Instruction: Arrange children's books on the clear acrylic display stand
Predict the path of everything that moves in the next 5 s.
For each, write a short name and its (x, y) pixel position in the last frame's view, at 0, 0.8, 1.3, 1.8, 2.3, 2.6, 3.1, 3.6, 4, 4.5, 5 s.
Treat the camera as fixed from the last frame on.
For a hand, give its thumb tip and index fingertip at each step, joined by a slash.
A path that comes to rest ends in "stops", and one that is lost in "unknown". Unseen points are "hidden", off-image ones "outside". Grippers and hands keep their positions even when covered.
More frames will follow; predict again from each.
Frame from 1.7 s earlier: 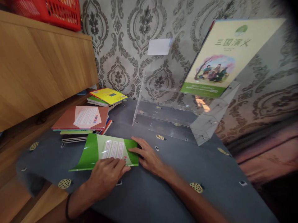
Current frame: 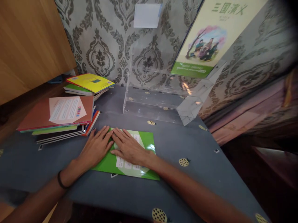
left hand: (111, 140)/(113, 132) (112, 140)/(113, 132) (129, 156)/(131, 142) (114, 151)/(116, 139) (113, 150)/(116, 138) (113, 150)/(116, 139) (113, 150)/(116, 139) (119, 156)/(122, 140) (128, 175)/(129, 150) (112, 186)/(117, 172) (88, 188)/(100, 171)
right hand: (109, 153)/(110, 134) (135, 151)/(136, 135) (136, 152)/(135, 137) (136, 151)/(135, 137) (116, 166)/(117, 145) (119, 165)/(122, 141) (126, 158)/(134, 136) (132, 155)/(139, 134) (133, 154)/(139, 136) (123, 173)/(116, 158) (91, 199)/(85, 169)

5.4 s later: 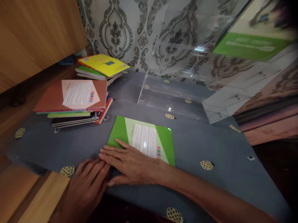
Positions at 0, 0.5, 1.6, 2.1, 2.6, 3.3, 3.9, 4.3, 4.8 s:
left hand: (104, 173)/(112, 163) (106, 167)/(114, 161) (109, 163)/(115, 154) (123, 128)/(134, 121) (127, 128)/(134, 122) (169, 158)/(177, 144) (172, 178)/(180, 157) (169, 192)/(183, 175) (134, 161)/(151, 156)
right hand: (105, 183)/(99, 154) (106, 173)/(104, 145) (111, 140)/(114, 123) (127, 139)/(131, 121) (146, 144)/(149, 126) (192, 131)/(170, 120) (188, 131)/(169, 122) (186, 132)/(167, 124) (182, 138)/(164, 127)

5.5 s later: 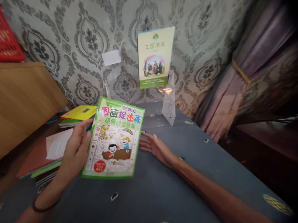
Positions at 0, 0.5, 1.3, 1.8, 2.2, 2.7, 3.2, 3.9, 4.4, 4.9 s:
green children's picture puzzle book: (114, 139) (127, 166) stops
left hand: (93, 132)/(92, 122) (109, 157)/(110, 154) (106, 145)/(107, 135) (109, 148)/(110, 136) (110, 148)/(112, 138) (112, 148)/(115, 139) (138, 155)/(140, 143) (143, 179)/(149, 168) (147, 212)/(155, 196) (146, 194)/(154, 182)
right hand: (151, 133)/(138, 133) (143, 144)/(138, 136) (106, 160)/(106, 149) (108, 158)/(107, 144) (120, 155)/(118, 143) (138, 139)/(132, 136) (142, 133)/(136, 133) (140, 137)/(134, 137) (139, 140)/(133, 138) (138, 142)/(133, 139)

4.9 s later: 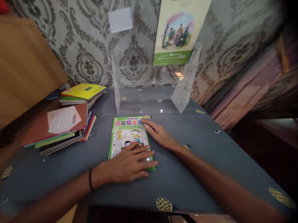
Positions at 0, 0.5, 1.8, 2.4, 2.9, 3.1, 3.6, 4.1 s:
left hand: (149, 174)/(157, 164) (118, 127)/(122, 123) (119, 127)/(123, 123) (119, 126)/(123, 122) (119, 126)/(123, 122) (119, 126)/(123, 122) (120, 127)/(123, 122) (127, 134)/(130, 125)
right hand: (145, 125)/(138, 122) (107, 169)/(101, 153) (133, 144)/(130, 134) stops

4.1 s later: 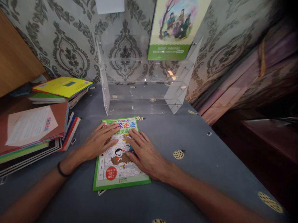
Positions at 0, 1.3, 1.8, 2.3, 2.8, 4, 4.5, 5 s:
left hand: (117, 140)/(121, 129) (130, 130)/(134, 124) (108, 135)/(109, 121) (106, 134)/(108, 121) (107, 134)/(109, 122) (106, 132)/(109, 123) (104, 131)/(107, 120) (103, 130)/(106, 119)
right hand: (125, 152)/(122, 139) (126, 153)/(123, 140) (108, 144)/(110, 129) (106, 135)/(111, 121) (121, 130)/(123, 118) (124, 129)/(127, 119) (127, 125)/(131, 110) (130, 122)/(135, 108)

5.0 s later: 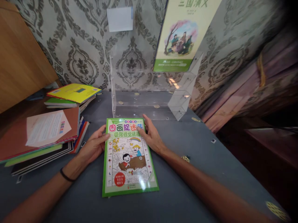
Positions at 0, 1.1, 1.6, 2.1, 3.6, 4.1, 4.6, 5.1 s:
green children's picture puzzle book: (129, 154) (139, 152) (134, 148) (131, 142) (131, 137) (141, 110) (141, 120) (139, 122)
left hand: (114, 134)/(115, 124) (118, 151)/(128, 146) (112, 149)/(122, 143) (109, 144)/(117, 139) unknown
right hand: (137, 127)/(141, 114) (144, 119)/(141, 122) (143, 119)/(134, 123) (144, 119)/(133, 122) (148, 115)/(142, 125) (159, 92)/(151, 101) (155, 106)/(151, 108) (153, 108)/(151, 110)

